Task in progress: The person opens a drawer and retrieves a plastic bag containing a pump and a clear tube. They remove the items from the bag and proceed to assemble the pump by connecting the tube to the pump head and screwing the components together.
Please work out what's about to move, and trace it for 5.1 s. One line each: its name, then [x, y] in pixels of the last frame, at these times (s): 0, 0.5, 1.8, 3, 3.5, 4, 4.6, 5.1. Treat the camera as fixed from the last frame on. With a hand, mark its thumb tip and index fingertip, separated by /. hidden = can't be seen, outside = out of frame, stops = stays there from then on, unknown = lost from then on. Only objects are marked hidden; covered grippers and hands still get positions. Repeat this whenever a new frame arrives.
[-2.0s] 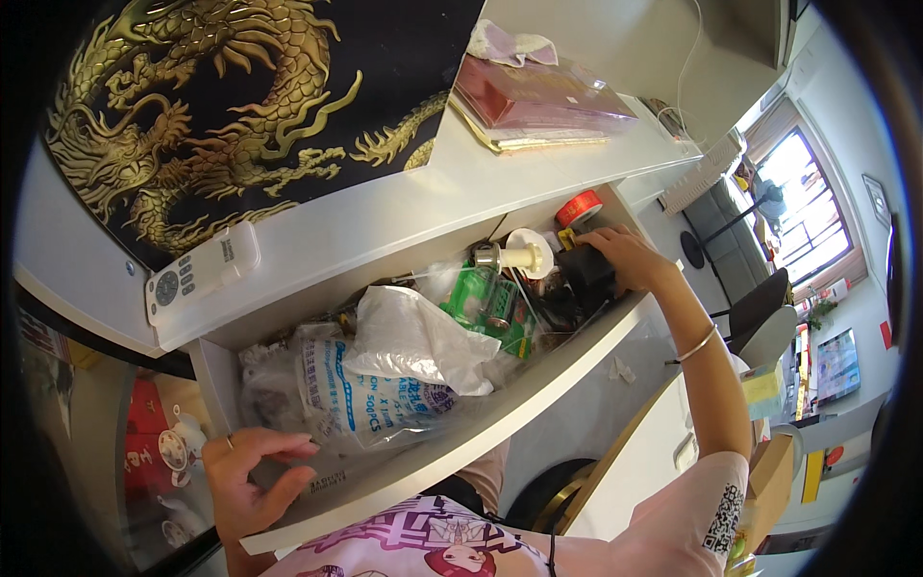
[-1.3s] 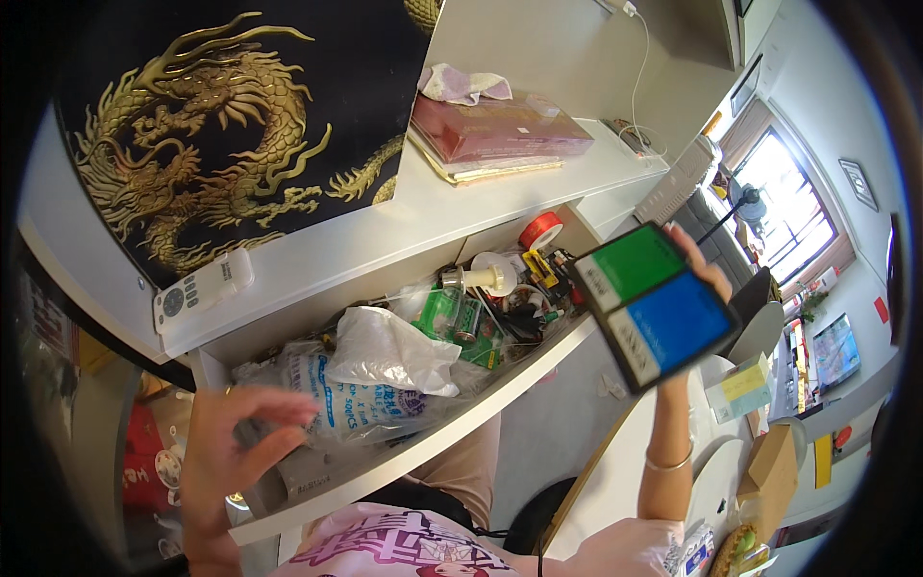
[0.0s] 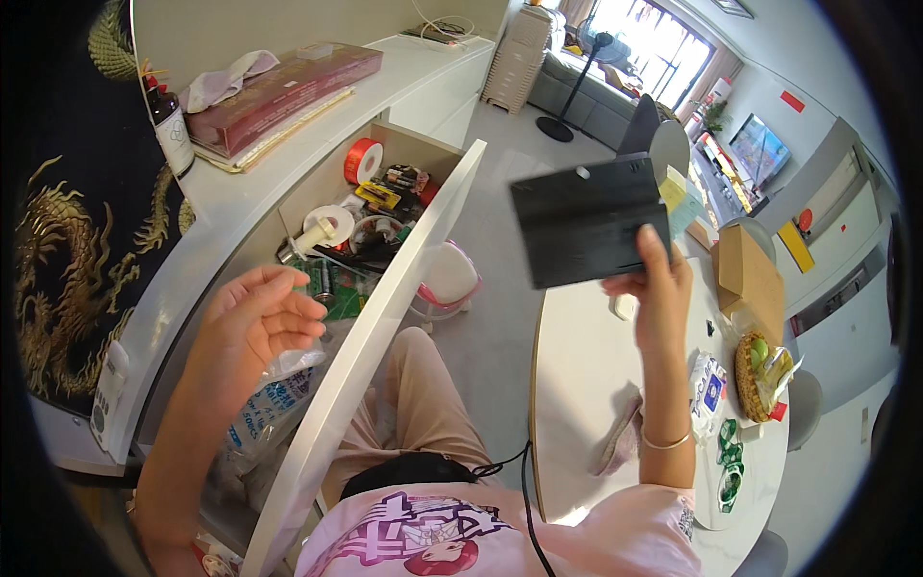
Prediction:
black stand with green and blue payment labels: [588, 221] [639, 374] [639, 352] [697, 502] hidden hidden hidden hidden
white plastic mailer package: [293, 364] [293, 364] [293, 364] [293, 364] [259, 365] [259, 331] [332, 208] [342, 309]
left hand: [286, 271]/[306, 277] [262, 287]/[271, 286] [264, 271]/[273, 265] [259, 359]/[248, 321] [282, 410]/[272, 355] [265, 310]/[253, 313] [378, 332]/[317, 217] [358, 316]/[351, 216]
right hand: [652, 229]/[630, 240] [680, 344]/[672, 370] [672, 351]/[661, 364] [714, 526]/[703, 523] [727, 400]/[727, 396] [492, 286]/[499, 244] [358, 206]/[369, 158] [414, 338]/[410, 309]

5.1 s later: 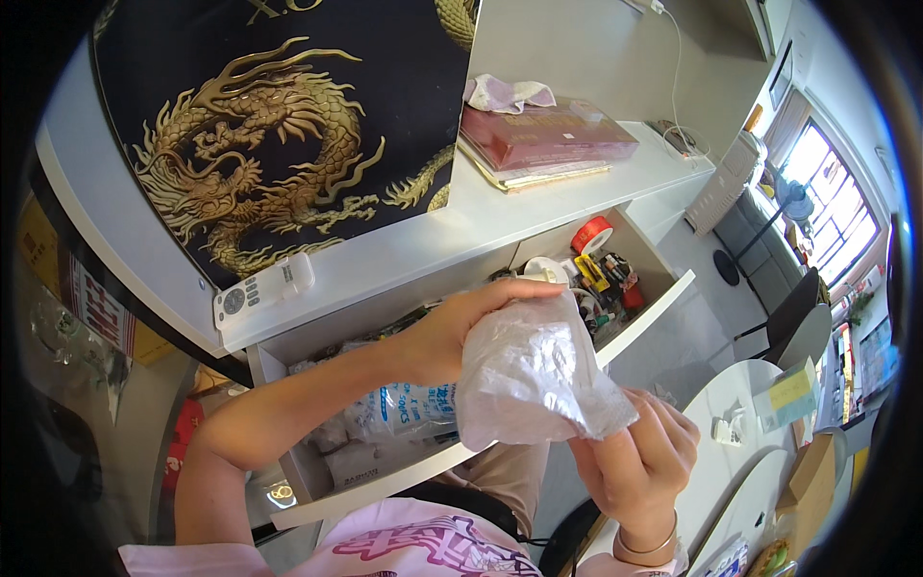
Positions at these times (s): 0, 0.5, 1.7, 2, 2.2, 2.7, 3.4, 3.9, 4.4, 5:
white plastic mailer package: [534, 371] [504, 391] [434, 177] [455, 178] [435, 172] [418, 180] hidden hidden hidden hidden
clear cable tie bag with blue print: [407, 407] [407, 407] [407, 407] [406, 390] [416, 356] [484, 282] [463, 277] [495, 295] [505, 318] [505, 322]
left hand: [527, 374]/[559, 288] [490, 401]/[536, 301] [434, 187]/[462, 198] [455, 194]/[471, 212] [438, 182]/[453, 195] [440, 188]/[439, 191] [503, 300]/[508, 255] [510, 329]/[508, 278] [518, 317]/[523, 295] [514, 291]/[527, 295]
right hand: [574, 419]/[595, 400] [538, 439]/[549, 415] [497, 417]/[498, 376] [508, 403]/[520, 392] [550, 370]/[542, 355] [649, 269]/[639, 250] [586, 240]/[590, 207] [549, 126]/[544, 97] [555, 159]/[552, 157] [578, 203]/[576, 198]

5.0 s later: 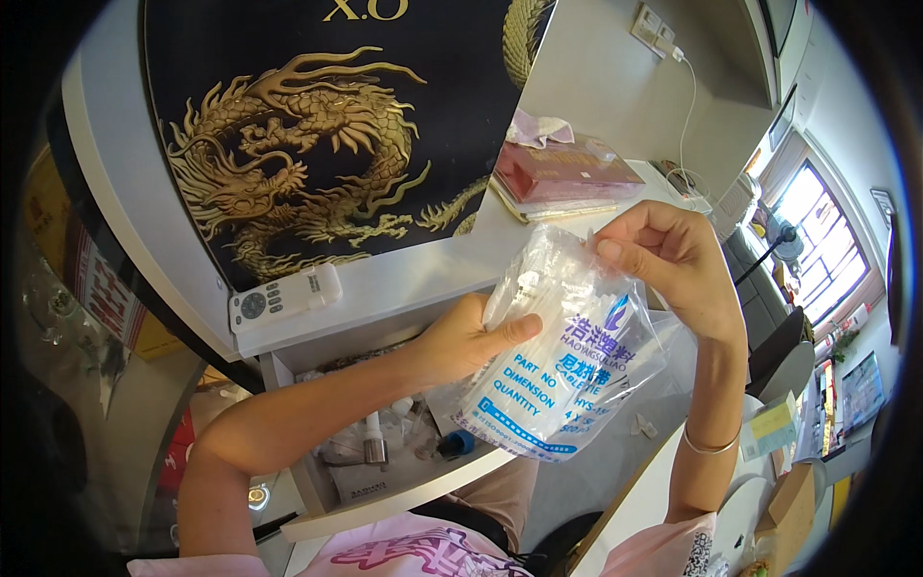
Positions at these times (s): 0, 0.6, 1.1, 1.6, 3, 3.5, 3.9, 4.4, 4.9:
white plastic mailer package: hidden hidden [493, 276] hidden hidden hidden hidden [504, 308] [477, 322]
clear cable tie bag with blue print: [562, 346] [560, 348] [549, 312] [467, 192] [497, 218] [549, 318] [535, 334] [510, 370] [501, 363]
loose white cable ties: hidden hidden hidden hidden [611, 315] [692, 161] [696, 196] [684, 260] [671, 283]
left hand: [546, 319]/[550, 323] [543, 320]/[549, 322] [537, 334]/[543, 292] [480, 206]/[465, 184] [501, 237]/[490, 222] [540, 338]/[534, 314] [531, 342]/[525, 318] [532, 332]/[507, 326] [484, 312]/[525, 288]
right hand: [614, 247]/[611, 241] [614, 256]/[598, 258] [605, 235]/[609, 224] [613, 284]/[609, 279] [654, 242]/[649, 244] [780, 124]/[757, 111] [800, 159]/[776, 148] [754, 206]/[738, 211] [740, 222]/[722, 221]

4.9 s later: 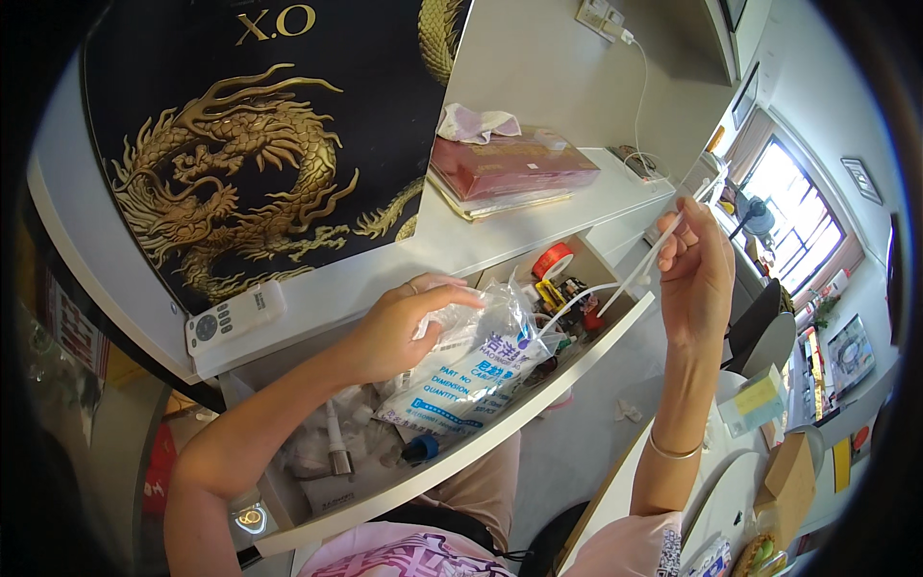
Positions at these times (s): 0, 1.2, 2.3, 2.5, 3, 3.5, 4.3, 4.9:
clear cable tie bag with blue print: [469, 368] [473, 377] [482, 387] stops
loose white cable ties: [635, 274] [667, 294] [660, 260] [650, 264] [640, 276] [558, 290] [548, 296] [545, 297]
left hand: [446, 318]/[485, 291] [472, 361]/[491, 337] [489, 373]/[472, 362] [489, 373]/[472, 362] [495, 373]/[480, 362] [499, 369]/[486, 359] [505, 362]/[502, 340] [503, 341]/[513, 305]
right hand: [704, 205]/[684, 206] [765, 240]/[741, 223] [770, 213]/[746, 187] [757, 204]/[725, 185] [730, 199]/[700, 183] [576, 258]/[567, 268] [587, 269]/[576, 275] [594, 274]/[591, 271]

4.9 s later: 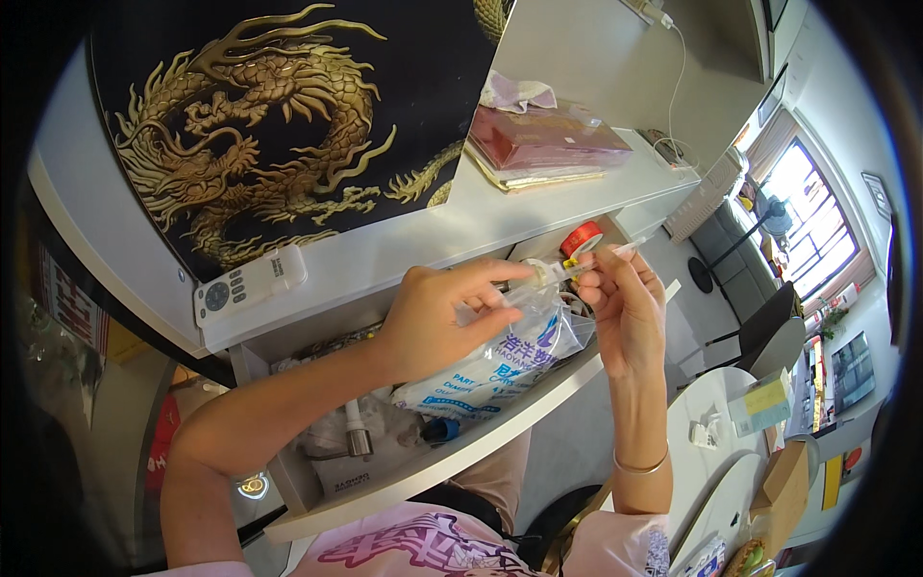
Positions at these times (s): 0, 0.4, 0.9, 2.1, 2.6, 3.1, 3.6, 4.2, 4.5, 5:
loose white cable ties: [562, 271] [648, 257] [588, 243] [523, 267] [673, 249] [674, 259] [649, 262] [597, 265] [586, 254] [583, 267]
left hand: [516, 315]/[529, 277] [513, 309]/[527, 282] [510, 309]/[520, 288] [516, 315]/[534, 262] [523, 326]/[530, 269] [521, 337]/[538, 287] [521, 341]/[515, 302] [510, 279]/[507, 300] [520, 306]/[507, 308] [514, 305]/[525, 292]
right hand: [616, 251]/[612, 248] [707, 268]/[704, 263] [610, 301]/[604, 273] [542, 302]/[550, 290] [741, 212]/[725, 206] [744, 222]/[723, 232] [715, 244]/[709, 257] [575, 281]/[585, 287] [575, 245]/[574, 249] [542, 293]/[535, 276]

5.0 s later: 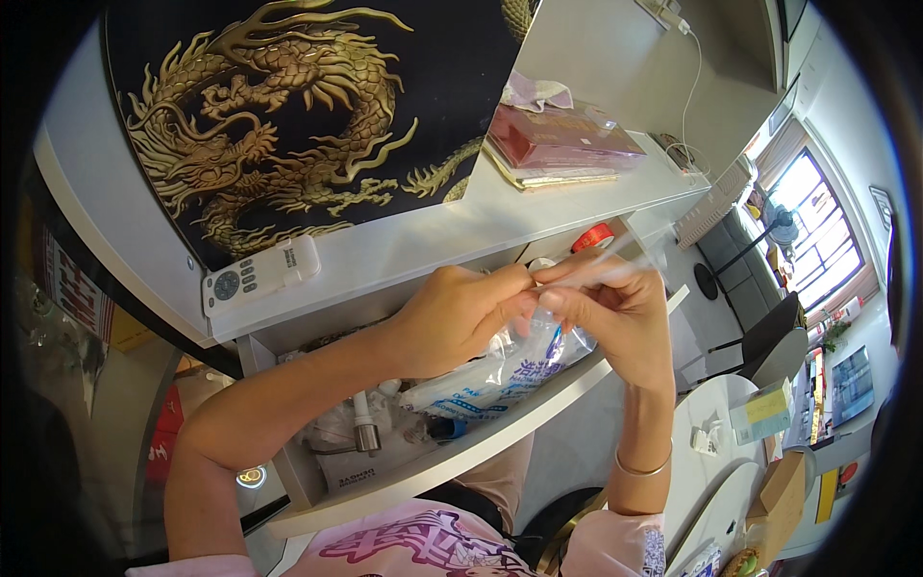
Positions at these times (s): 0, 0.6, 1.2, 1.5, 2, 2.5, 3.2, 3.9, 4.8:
clear cable tie bag with blue print: [500, 366] [501, 366] [500, 368] [504, 367] [506, 368] [503, 372] [501, 375] [505, 376] [540, 410]
loose white cable ties: [598, 270] [640, 258] [570, 259] [578, 255] [580, 256] [555, 292] hidden hidden hidden
left hand: [528, 305]/[539, 293] [533, 324]/[520, 304] [532, 318]/[519, 302] [527, 319]/[518, 305] [528, 320]/[519, 306] [540, 318]/[529, 305] [541, 316]/[535, 300] [543, 320]/[534, 305] [537, 504]/[541, 494]
right hand: [557, 294]/[551, 276] [619, 274]/[618, 273] [560, 307]/[564, 292] [633, 214]/[642, 174] [619, 218]/[613, 183] [566, 292]/[562, 274] [567, 301]/[561, 293] [568, 296]/[569, 288] [563, 293]/[557, 287]

